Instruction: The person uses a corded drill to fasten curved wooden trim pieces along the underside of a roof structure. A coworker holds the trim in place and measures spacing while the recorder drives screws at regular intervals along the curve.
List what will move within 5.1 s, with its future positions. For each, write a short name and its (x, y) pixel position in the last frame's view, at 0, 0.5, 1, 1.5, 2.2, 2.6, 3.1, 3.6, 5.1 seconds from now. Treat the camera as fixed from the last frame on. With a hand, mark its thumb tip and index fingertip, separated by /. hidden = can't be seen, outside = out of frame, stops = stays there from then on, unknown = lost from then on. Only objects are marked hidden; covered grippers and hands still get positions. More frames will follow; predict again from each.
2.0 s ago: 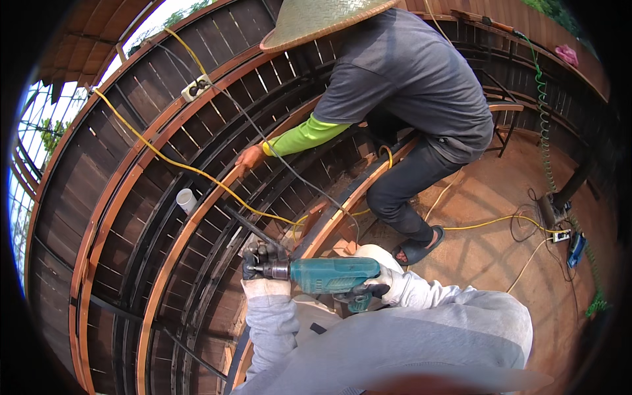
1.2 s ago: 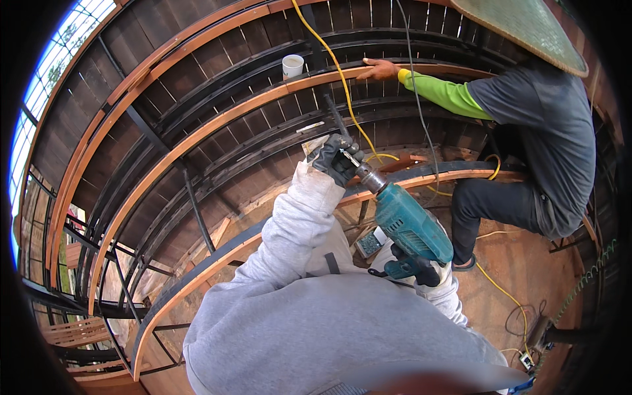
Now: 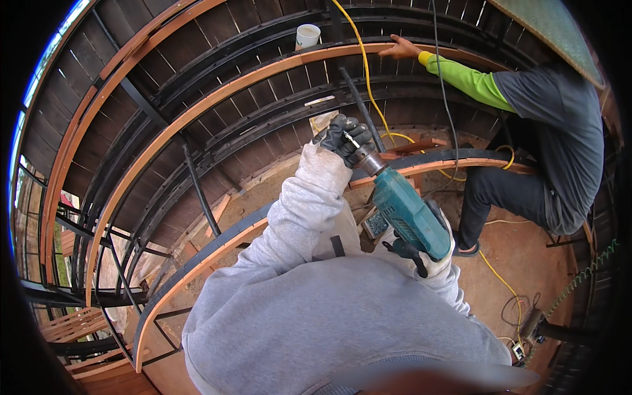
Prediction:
teal corded drill: (406, 211) (390, 145) (351, 106) (347, 95) (349, 94) (351, 94) (350, 88) (345, 86) (343, 97)
small metal screw: (346, 134) hidden hidden hidden hidden hidden (320, 55) stops
left hand: (335, 119)/(344, 121) (345, 70)/(358, 68) (326, 63)/(335, 63) (323, 59)/(332, 58) (326, 59)/(335, 58) (325, 61)/(335, 60) (332, 79)/(342, 78) (360, 156)/(363, 155) (339, 78)/(346, 78)
right hand: (413, 256)/(430, 204) (395, 188)/(409, 138) (354, 137)/(348, 100) (349, 123)/(342, 87) (349, 121)/(344, 87) (350, 121)/(345, 87) (360, 119)/(352, 82) (354, 115)/(350, 77) (345, 122)/(346, 86)

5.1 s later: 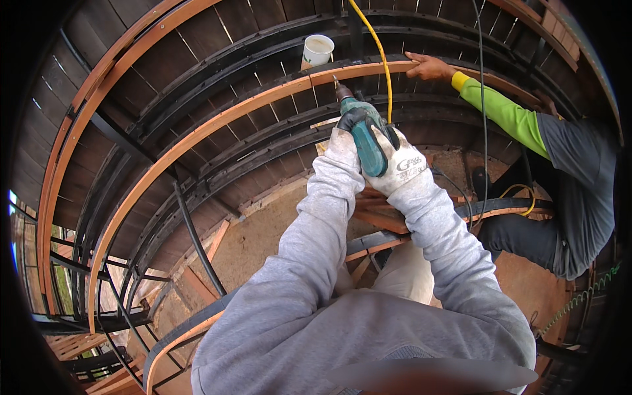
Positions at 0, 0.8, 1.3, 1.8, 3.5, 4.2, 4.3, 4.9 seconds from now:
right hand: (364, 169)/(367, 124) (361, 164)/(369, 122) (362, 168)/(370, 128) (361, 167)/(371, 127) (365, 160)/(379, 118) (365, 164)/(376, 123) (365, 164)/(375, 123) (363, 161)/(373, 119)

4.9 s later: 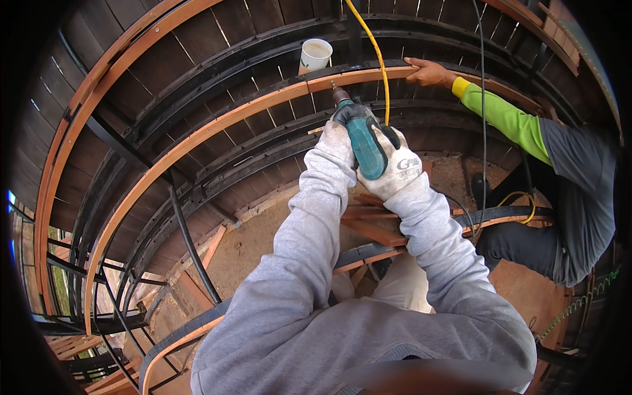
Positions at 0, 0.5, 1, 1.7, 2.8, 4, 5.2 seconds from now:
teal corded drill: (362, 138) (362, 135) (375, 141) (381, 146) (496, 275) (436, 303) (460, 322)
left hand: (356, 108)/(364, 110) (355, 104)/(364, 108) (359, 97)/(368, 104) (328, 69)/(367, 75) (311, 69)/(319, 82) (448, 215)/(432, 242) (382, 241)/(389, 240)
right hand: (362, 169)/(373, 126) (364, 167)/(371, 122) (375, 169)/(384, 127) (394, 184)/(402, 154) (485, 325)/(513, 267) (425, 320)/(446, 280) (465, 340)/(454, 322)

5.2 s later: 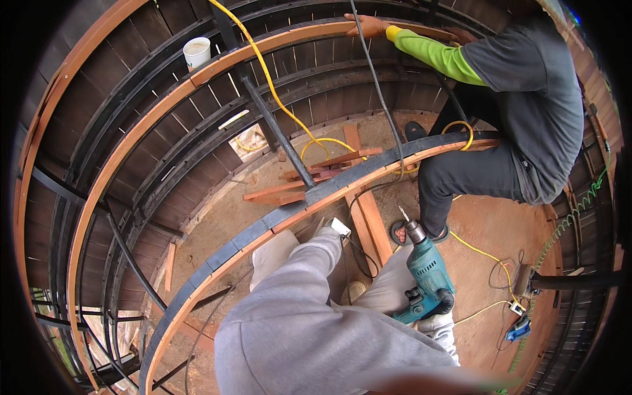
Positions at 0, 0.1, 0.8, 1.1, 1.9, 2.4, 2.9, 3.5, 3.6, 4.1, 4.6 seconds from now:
teal corded drill: (429, 275) (428, 272) (424, 267) (426, 268) (411, 249) (369, 264) (371, 261) (410, 192) (426, 166) (329, 90) (314, 90)
small metal screw: hidden hidden hidden hidden hidden (250, 196) (250, 202) (296, 36) outside (275, 40) (275, 48)
left hand: (329, 216)/(336, 214) (325, 217)/(334, 213) (330, 214)/(337, 212) (328, 217)/(337, 212) (318, 243)/(318, 237) (227, 195)/(243, 184) (222, 204)/(237, 190) (280, 79)/(301, 74) (292, 76)/(305, 79) (295, 84)/(292, 79) (273, 53)/(296, 55)
right hand: (440, 293)/(422, 276) (440, 289)/(423, 273) (439, 284)/(422, 267) (439, 288)/(423, 272) (426, 269)/(408, 245) (397, 308)/(388, 237) (395, 304)/(386, 241) (415, 257)/(445, 176) (429, 234)/(473, 164) (346, 126)/(335, 83) (326, 122)/(317, 82)

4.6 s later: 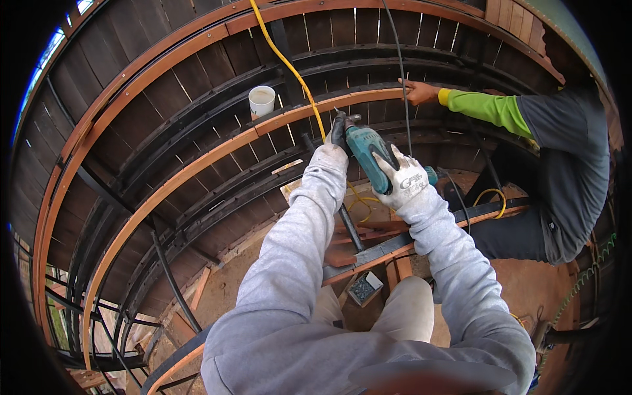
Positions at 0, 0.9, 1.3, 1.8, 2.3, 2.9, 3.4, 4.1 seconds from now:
left hand: (334, 112)/(354, 116) (338, 114)/(354, 115) (350, 112)/(365, 119) (357, 121)/(363, 125) (358, 116)/(362, 122) stops
right hand: (379, 189)/(375, 152) (377, 190)/(376, 156) (374, 188)/(375, 154) (373, 188)/(374, 151) (374, 183)/(374, 146) (372, 179)/(373, 140) stops

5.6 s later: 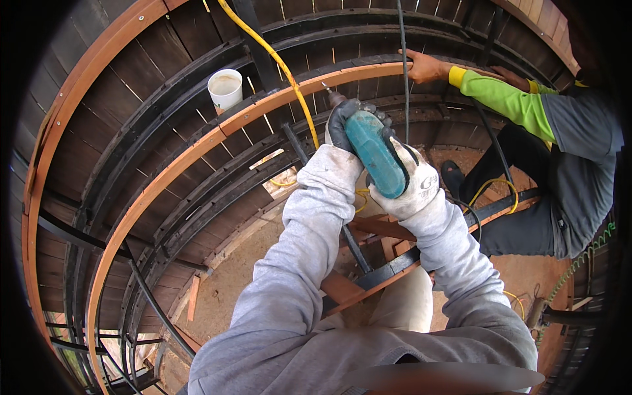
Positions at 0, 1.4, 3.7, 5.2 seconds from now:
teal corded drill: (373, 148) (373, 147) (369, 144) (420, 161)
small metal screw: (324, 85) (315, 88) (314, 92) (352, 90)
left hand: (350, 103)/(369, 111) (353, 100)/(358, 107) (344, 102)/(365, 103) (300, 296)/(286, 285)
right hand: (374, 186)/(391, 138) (378, 181)/(391, 134) (374, 178)/(384, 132) (420, 198)/(442, 148)

